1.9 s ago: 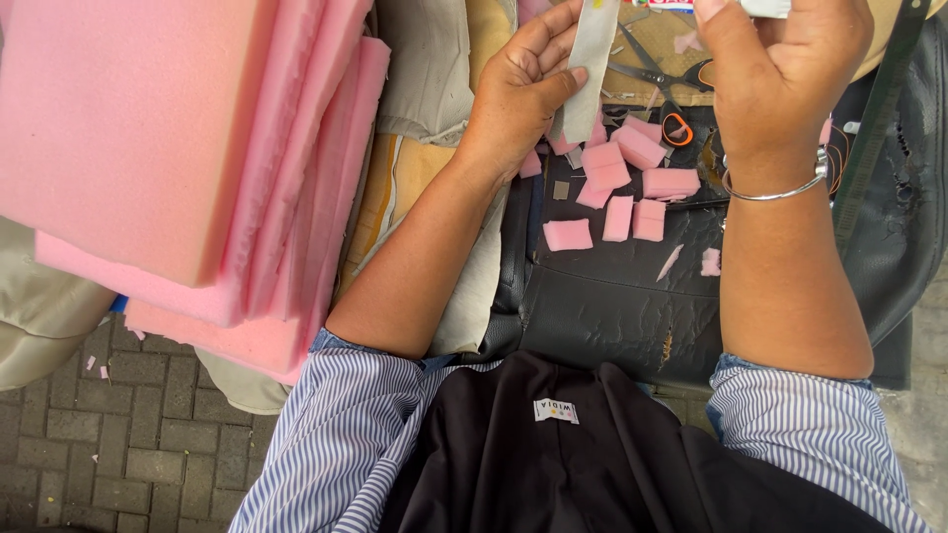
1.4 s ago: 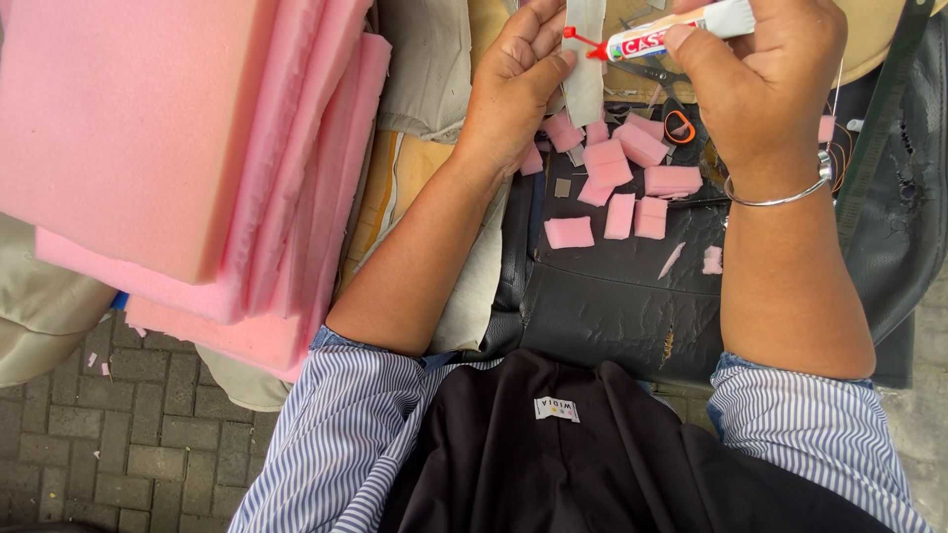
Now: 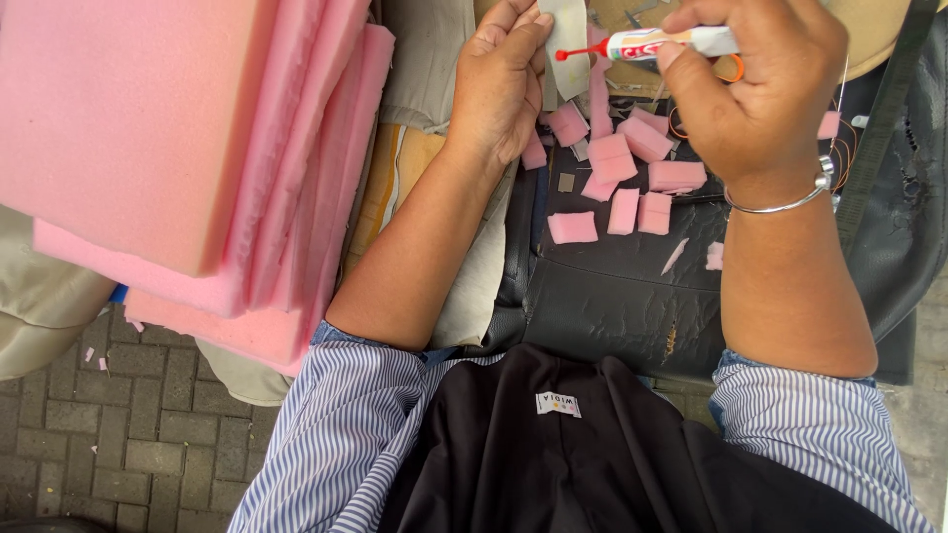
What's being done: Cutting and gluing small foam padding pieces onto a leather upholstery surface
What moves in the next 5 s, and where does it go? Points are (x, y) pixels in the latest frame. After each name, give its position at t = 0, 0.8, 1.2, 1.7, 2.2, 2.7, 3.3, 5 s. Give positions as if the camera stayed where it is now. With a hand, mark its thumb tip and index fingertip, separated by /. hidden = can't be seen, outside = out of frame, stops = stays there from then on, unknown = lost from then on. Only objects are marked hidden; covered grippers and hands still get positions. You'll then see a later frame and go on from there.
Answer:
glue tube with red nozzle: (659, 46) (655, 20) (618, 45) (613, 67) (630, 33) (636, 29) (632, 57) hidden
long grey leather strip: (567, 37) (562, 47) (567, 52) (571, 51) (577, 57) (580, 60) (578, 61) (591, 62)
left hand: (547, 17)/outside (541, 5)/outside (548, 7)/(553, 7) (551, 14)/(555, 3) (555, 26)/(563, 14) (566, 25)/(577, 18) (562, 23)/(572, 18) (583, 36)/(597, 11)
right hand: (669, 38)/(674, 29) (670, 26)/(675, 14) (627, 44)/(631, 37) (625, 55)/(626, 47) (640, 34)/(642, 27) (646, 32)/(648, 29) (638, 51)/(641, 45) unknown

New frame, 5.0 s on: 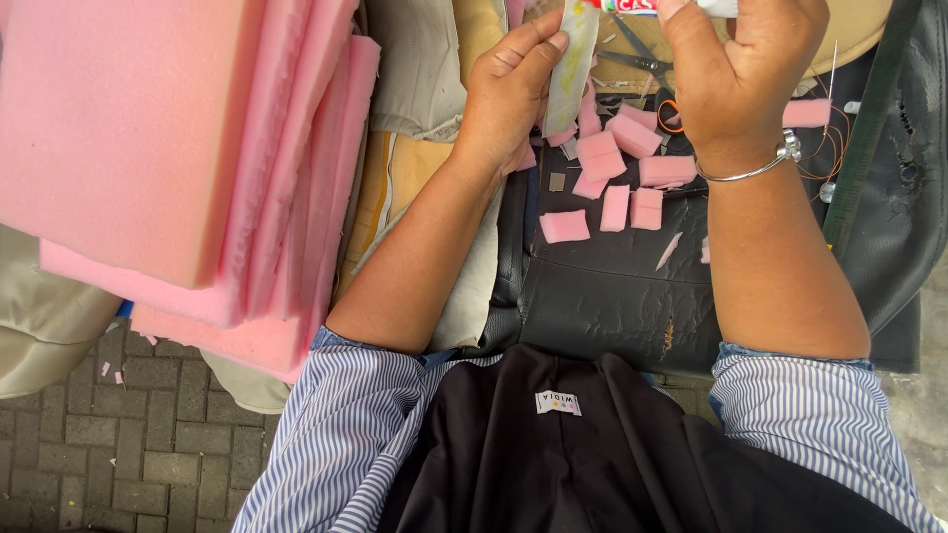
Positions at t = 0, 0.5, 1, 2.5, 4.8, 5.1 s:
glue tube with red nozzle: hidden hidden (631, 48) hidden (742, 97) (742, 97)
long grey leather strip: (572, 62) (577, 62) (546, 56) (535, 54) hidden (657, 28)
small pink foam block: (600, 155) (600, 155) (600, 155) (600, 155) (604, 151) (595, 71)
left hand: (562, 37)/(575, 12) (565, 42)/(579, 11) (520, 10)/(531, 11) (504, 8)/(513, 2) (593, 182)/(608, 125) (598, 109)/(590, 54)

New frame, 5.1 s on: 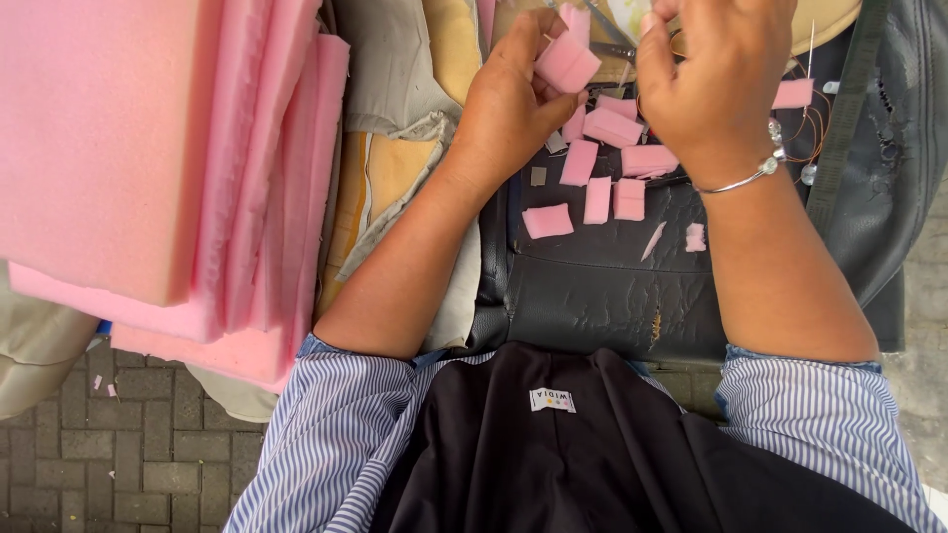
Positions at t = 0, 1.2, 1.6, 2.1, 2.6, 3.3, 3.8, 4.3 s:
long grey leather strip: (628, 16) (575, 39) (569, 33) (558, 18) (575, 32) (569, 49) (575, 34) (571, 54)
small pink foam block: (567, 64) (557, 52) (557, 41) (513, 12) (570, 22) (565, 34) (570, 35) (568, 42)
left hand: (574, 102)/(562, 46) (557, 75)/(563, 19) (561, 47)/(561, 23) (526, 24)/(514, 7) (549, 41)/(561, 4) (559, 51)/(576, 8) (562, 58)/(570, 11) (562, 63)/(568, 29)
right hand: (645, 26)/(659, 33) (594, 64)/(595, 82) (580, 60)/(582, 73) (595, 54)/(592, 35) (617, 34)/(603, 4) (588, 56)/(578, 32) (574, 67)/(584, 13) (611, 27)/outside

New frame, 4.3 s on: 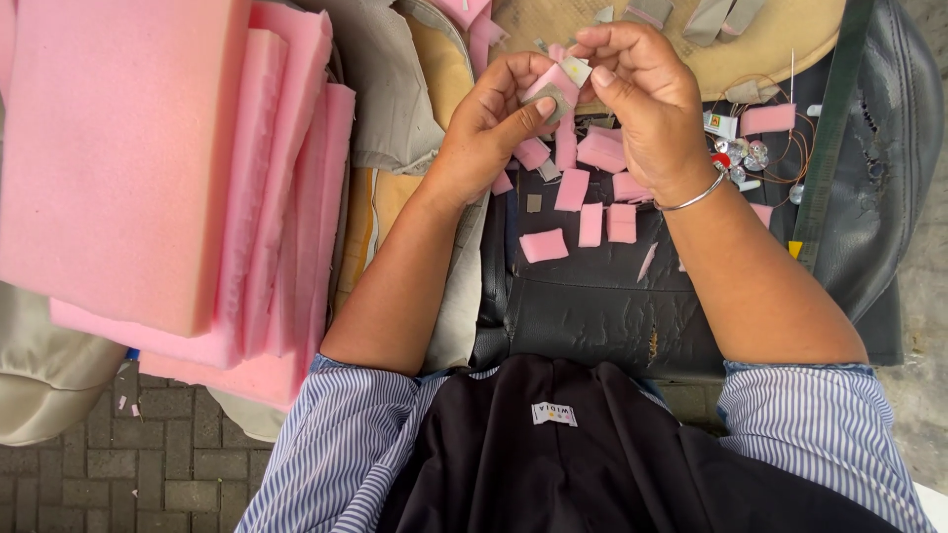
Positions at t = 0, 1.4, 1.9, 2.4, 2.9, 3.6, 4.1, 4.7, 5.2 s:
glue tube with red nozzle: (714, 123) (714, 123) (714, 123) (714, 123) (714, 123) (714, 123) (714, 123) (674, 111) (634, 92)
long grey leather strip: (557, 93) (545, 80) (554, 87) (535, 68) (506, 69) (495, 74) (498, 72) (515, 68) (529, 72)
small pink foam block: (551, 86) (542, 69) (553, 76) (544, 82) (517, 73) (511, 73) (507, 73) (529, 68) (543, 74)
left hand: (548, 102)/(554, 71) (545, 87)/(530, 48) (540, 82)/(536, 55) (521, 71)/(525, 46) (494, 56)/(490, 56) (475, 54)/(467, 71) (481, 52)/(472, 64) (498, 58)/(499, 51) (516, 63)/(520, 55)
right hand: (593, 69)/(584, 37) (573, 92)/(570, 40) (568, 103)/(571, 27) (589, 87)/(583, 47) (618, 46)/(608, 73) (551, 139)/(547, 139) (568, 117)/(581, 112) (683, 123)/(695, 96) (626, 103)/(634, 71)

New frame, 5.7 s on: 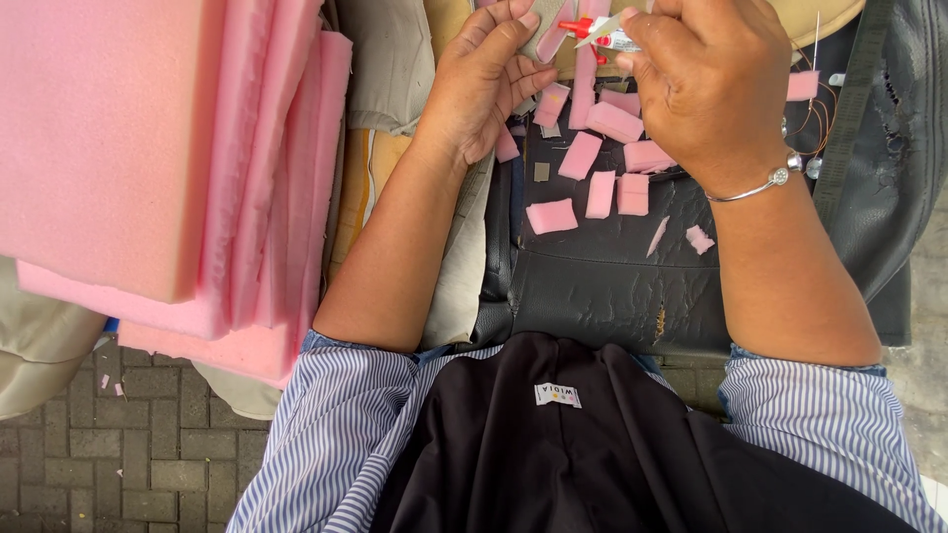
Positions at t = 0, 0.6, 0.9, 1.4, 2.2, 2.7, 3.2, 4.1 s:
glue tube with red nozzle: (616, 37) (617, 34) (614, 33) (599, 52) (675, 81) (706, 92) stops
long grey leather strip: (542, 25) (539, 27) (541, 28) (541, 27) (527, 29) stops
small pink foam block: (555, 33) (549, 35) (552, 35) (550, 34) (540, 30) (540, 36) stops
thin grey leather scrap: (603, 30) (603, 29) (601, 28) (583, 48) (656, 39) (692, 35) stops
left hand: (531, 15)/(530, 9) (527, 16)/(527, 6) (530, 17)/(529, 11) (527, 16)/(526, 16) (515, 6)/(520, 11) (516, 10)/(521, 19) (513, 8)/(516, 20) (508, 8)/(506, 26)
right hand: (615, 42)/(633, 24) (629, 31)/(637, 25) (627, 26)/(630, 32) (617, 42)/(624, 45) (657, 46)/(674, 28) (557, 126)/(569, 134) (553, 133)/(557, 130) (555, 131)/(557, 133)

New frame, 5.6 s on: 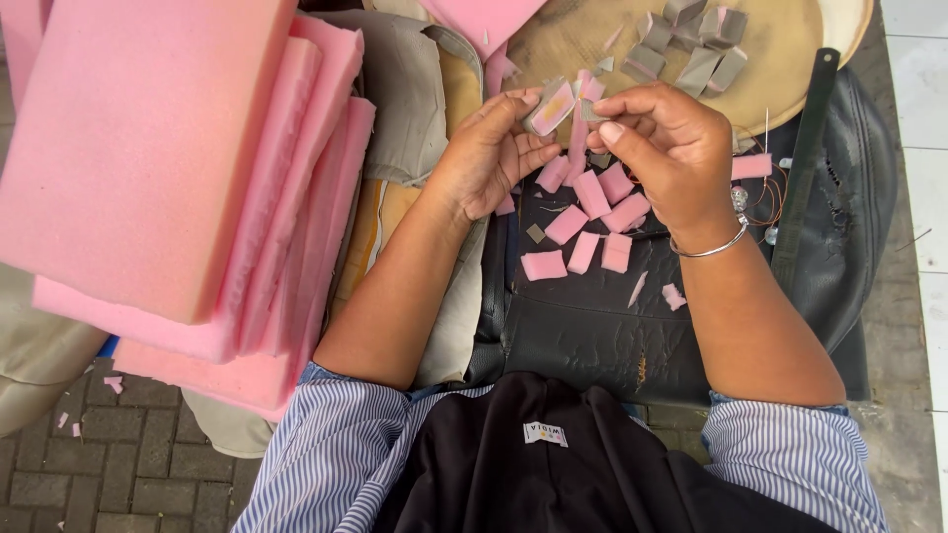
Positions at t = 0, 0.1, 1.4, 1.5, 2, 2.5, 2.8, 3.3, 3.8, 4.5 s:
long grey leather strip: (545, 105) (546, 106) (552, 118) (555, 117) (555, 118) (558, 122) (559, 123) (563, 128) stops
small pink foam block: (552, 111) (555, 112) (561, 124) (562, 122) (563, 123) (566, 127) (567, 128) (571, 133) stops
small square grey leather patch: (590, 113) (591, 114) (591, 125) (592, 121) (599, 118) (595, 130) (591, 129) (569, 145) (570, 146) (581, 131)
left hand: (531, 97)/(541, 97) (533, 99)/(543, 99) (539, 109)/(547, 111) (540, 109)/(548, 110) (544, 108)/(550, 111) (546, 112)/(552, 113) (547, 112)/(552, 113) (552, 116)/(553, 117) (556, 118)/(558, 119) (557, 123)/(562, 116)
right hand: (605, 125)/(602, 114) (608, 119)/(603, 111) (584, 131)/(591, 123) (583, 132)/(592, 121) (599, 121)/(588, 112) (596, 133)/(608, 122) (598, 122)/(594, 119) (581, 141)/(603, 102) (582, 135)/(597, 106) (573, 148)/(595, 84)

